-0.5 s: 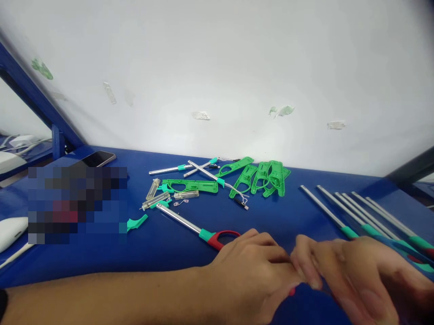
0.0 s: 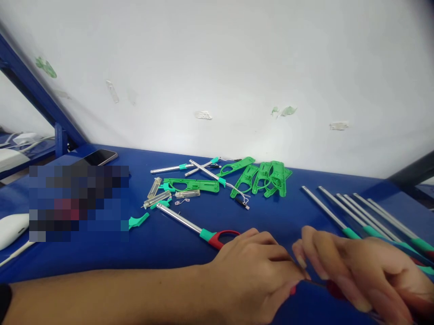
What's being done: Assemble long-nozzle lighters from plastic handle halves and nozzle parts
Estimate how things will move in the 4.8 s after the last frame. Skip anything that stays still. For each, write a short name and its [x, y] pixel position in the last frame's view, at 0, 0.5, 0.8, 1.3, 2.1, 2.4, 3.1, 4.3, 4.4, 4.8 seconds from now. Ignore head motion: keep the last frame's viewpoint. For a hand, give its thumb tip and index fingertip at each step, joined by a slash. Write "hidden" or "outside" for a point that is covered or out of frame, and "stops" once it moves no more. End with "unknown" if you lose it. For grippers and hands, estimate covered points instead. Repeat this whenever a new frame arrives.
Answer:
purple-handled screwdriver: [335, 289] [364, 290] [338, 282] [348, 289] [349, 277] [351, 280] [378, 301] [372, 300] [372, 299] [361, 289]
right hand: outside outside/[357, 290] [430, 304]/outside unknown

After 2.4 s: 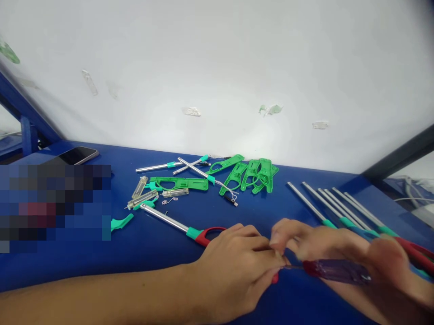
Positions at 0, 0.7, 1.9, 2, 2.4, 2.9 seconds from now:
purple-handled screwdriver: [325, 269] [347, 287] [342, 287] [343, 285] [335, 276] [339, 236]
left hand: [278, 268]/[282, 277] [278, 269]/[280, 279] [277, 270]/[275, 280] [278, 270]/[278, 278] [278, 269]/[284, 277] [282, 274]/[291, 274]
right hand: [389, 258]/[305, 258] outside/[271, 249] [389, 314]/[327, 276] outside/[335, 275] outside/[328, 274] [370, 219]/[318, 221]

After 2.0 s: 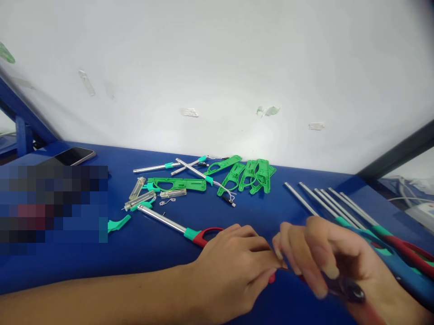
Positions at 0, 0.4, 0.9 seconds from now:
purple-handled screwdriver: [337, 284] [330, 276] [333, 236]
left hand: [275, 270]/[275, 278] [275, 269]/[281, 277] [279, 275]/[288, 274]
right hand: outside/[329, 274] outside/[324, 274] [362, 218]/[314, 221]

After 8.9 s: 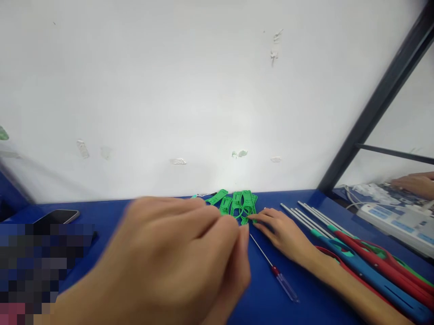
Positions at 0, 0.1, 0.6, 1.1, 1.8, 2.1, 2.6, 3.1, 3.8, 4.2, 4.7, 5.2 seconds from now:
green plastic handle half: [250, 204] [250, 205] [239, 231] [227, 293] [223, 295] [220, 290] [218, 290] [217, 286] [218, 286] [217, 287] [217, 283] [212, 257]
green plastic handle half: hidden hidden [234, 203] [234, 203] [234, 203] [234, 203] [234, 203] [234, 203] [234, 203] [236, 208] [231, 190] [218, 212]
left hand: [243, 246]/[222, 276] [251, 247]/[233, 276] [228, 262]/[242, 227] [224, 313]/[223, 276] [217, 316]/[222, 278] [220, 315]/[222, 283] [211, 306]/[219, 277] [204, 302]/[219, 260] [205, 297]/[218, 267] [204, 300]/[219, 268] [206, 298]/[220, 270] [196, 260]/[197, 250]
right hand: [253, 226]/[251, 217] [256, 220]/[255, 213] [268, 242]/[263, 244] [250, 265]/[241, 260] [226, 229]/[221, 229] [219, 233]/[215, 226] [203, 222]/[203, 211] [223, 207]/[222, 200] [243, 211]/[240, 205] [234, 213]/[230, 205] [230, 194]/[228, 186] [219, 210]/[212, 226]

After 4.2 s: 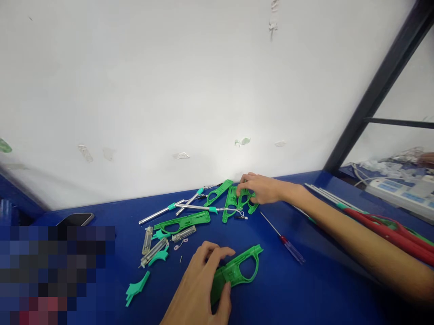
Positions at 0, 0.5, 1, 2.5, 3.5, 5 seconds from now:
green plastic handle half: [233, 270] [233, 266] [227, 243] stops
green plastic handle half: [243, 196] [238, 179] [231, 200] [285, 315] [282, 310] [280, 318]
metal nozzle with teal collar and wires: [210, 209] [210, 209] [210, 209] [211, 209] [212, 204] [223, 255]
left hand: [222, 283]/[233, 253] [223, 281]/[234, 255] [211, 248]/[211, 239] [233, 323]/[230, 318] [222, 304]/[231, 309] [210, 262]/[229, 240]
right hand: [242, 201]/[237, 194] [236, 184]/[233, 176] [228, 200]/[222, 216] [224, 229]/[227, 220] [217, 208]/[216, 198] [235, 254]/[224, 251]

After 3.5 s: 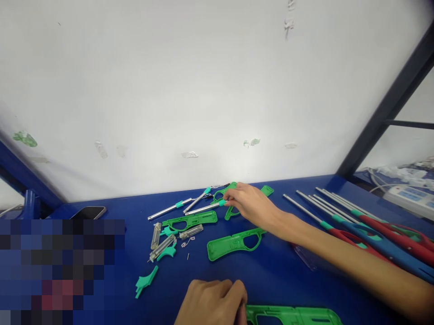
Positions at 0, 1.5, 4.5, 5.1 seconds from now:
green plastic handle half: [292, 316] [293, 322] [262, 277] [262, 273]
metal nozzle with teal collar and wires: [219, 203] [231, 255] [237, 292] [223, 282]
left hand: [228, 303]/[237, 309] [219, 260]/[239, 240] unknown
right hand: [224, 207]/[223, 198] [245, 254]/[233, 251] [256, 294]/[243, 282] [265, 276]/[254, 270]

